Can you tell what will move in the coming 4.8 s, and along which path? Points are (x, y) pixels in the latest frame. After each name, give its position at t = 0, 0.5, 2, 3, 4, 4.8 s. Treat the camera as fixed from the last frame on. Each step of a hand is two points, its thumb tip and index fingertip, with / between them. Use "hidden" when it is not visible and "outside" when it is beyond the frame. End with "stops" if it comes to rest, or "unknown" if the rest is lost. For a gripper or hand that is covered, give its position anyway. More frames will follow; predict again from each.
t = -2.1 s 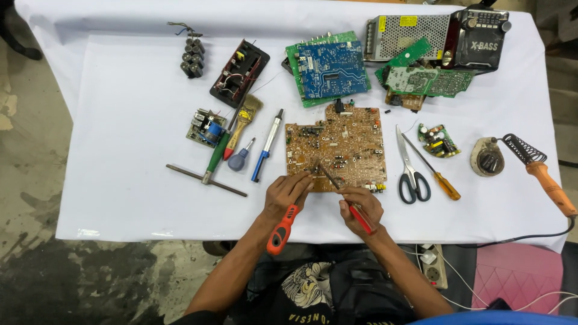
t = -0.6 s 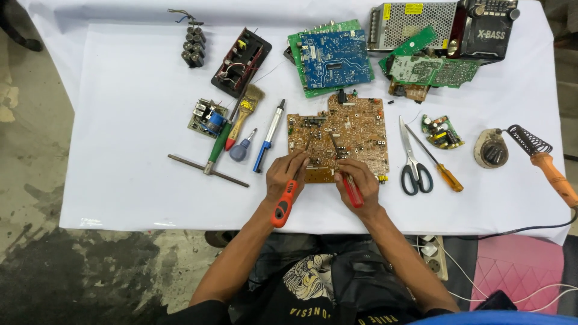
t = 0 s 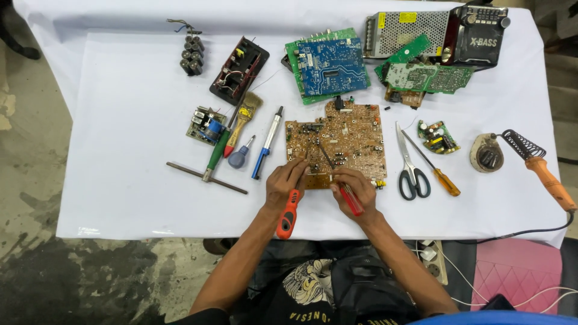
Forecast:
red handled screwdriver: (341, 183) (344, 183) (347, 182) (346, 187) (352, 178) (356, 175)
right hand: (330, 184)/(334, 178) (332, 183)/(337, 177) (334, 183)/(338, 178) (335, 184)/(338, 179) (346, 174)/(350, 170) (348, 172)/(353, 167)

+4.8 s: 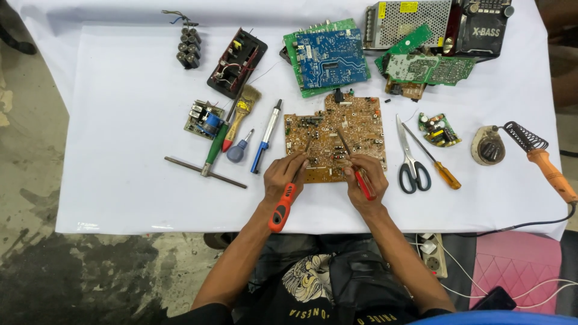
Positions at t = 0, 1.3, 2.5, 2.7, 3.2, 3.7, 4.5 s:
red handled screwdriver: (356, 169) (357, 170) (359, 175) (359, 180) stops
right hand: (348, 165)/(353, 160) (349, 167)/(354, 163) (351, 174)/(353, 168) (349, 177)/(352, 171) (346, 181)/(347, 176) stops

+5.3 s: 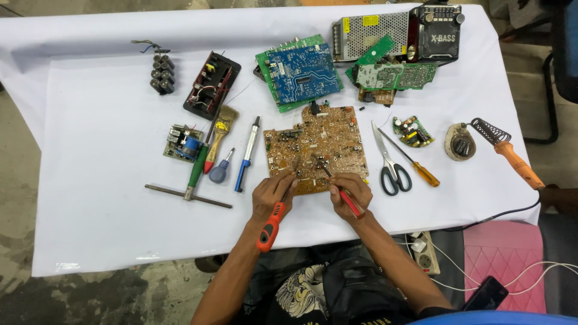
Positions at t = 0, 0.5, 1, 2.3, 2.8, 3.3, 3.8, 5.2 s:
orange and black handled screwdriver: (275, 216) (277, 220) (279, 218) (277, 220) (278, 218) (278, 218) (278, 217) (286, 202)
red handled screwdriver: (340, 190) (339, 187) (344, 187) (341, 187) (343, 185) (342, 188) (342, 188) (368, 163)
left hand: (296, 180)/(296, 176) (302, 184)/(301, 181) (300, 182)/(300, 179) (299, 182)/(298, 178) (299, 181)/(298, 178) (298, 180)/(297, 176) (297, 179)/(296, 175) (311, 173)/(310, 169)
right hand: (330, 188)/(332, 184) (331, 186)/(332, 181) (335, 185)/(335, 180) (332, 185)/(333, 180) (334, 182)/(334, 178) (333, 183)/(334, 180) (332, 183)/(333, 180) (360, 158)/(360, 157)

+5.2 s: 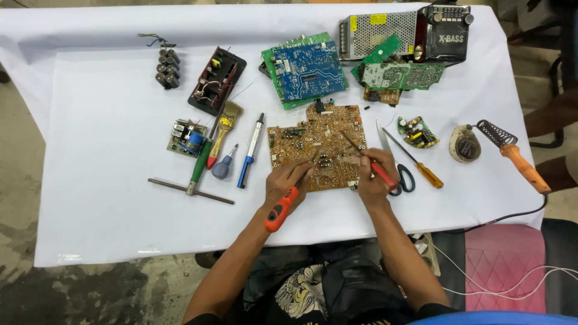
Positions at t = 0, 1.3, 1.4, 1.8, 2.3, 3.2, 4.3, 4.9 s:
orange and black handled screwdriver: (288, 200) (301, 201) (299, 202) (296, 194) (304, 177) (304, 181) (305, 186) (309, 189)
red handled screwdriver: (371, 162) (365, 168) (364, 171) (366, 167) (368, 155) (369, 166) (361, 169) (363, 168)
left hand: (314, 170)/(313, 166) (320, 170)/(318, 166) (320, 169)/(319, 165) (320, 164)/(319, 159) (325, 155)/(324, 153) (327, 158)/(325, 154) stops

